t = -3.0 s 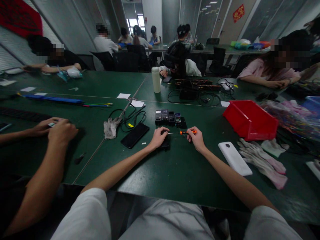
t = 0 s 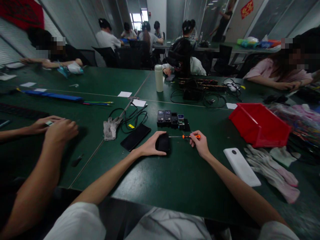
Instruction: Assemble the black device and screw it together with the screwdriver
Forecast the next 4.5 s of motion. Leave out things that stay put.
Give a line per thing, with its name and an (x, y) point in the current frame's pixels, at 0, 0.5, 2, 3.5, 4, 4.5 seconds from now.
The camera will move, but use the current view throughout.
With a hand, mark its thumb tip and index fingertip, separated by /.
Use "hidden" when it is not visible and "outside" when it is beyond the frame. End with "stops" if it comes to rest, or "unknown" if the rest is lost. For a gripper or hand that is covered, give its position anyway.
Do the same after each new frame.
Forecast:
black box-shaped device: (163, 143) (163, 143) (158, 136) stops
left hand: (166, 155)/(167, 133) (160, 139)/(167, 135) (161, 136)/(162, 136) stops
right hand: (191, 134)/(191, 136) (189, 137)/(189, 136) (186, 141)/(186, 139) (186, 140)/(186, 137) stops

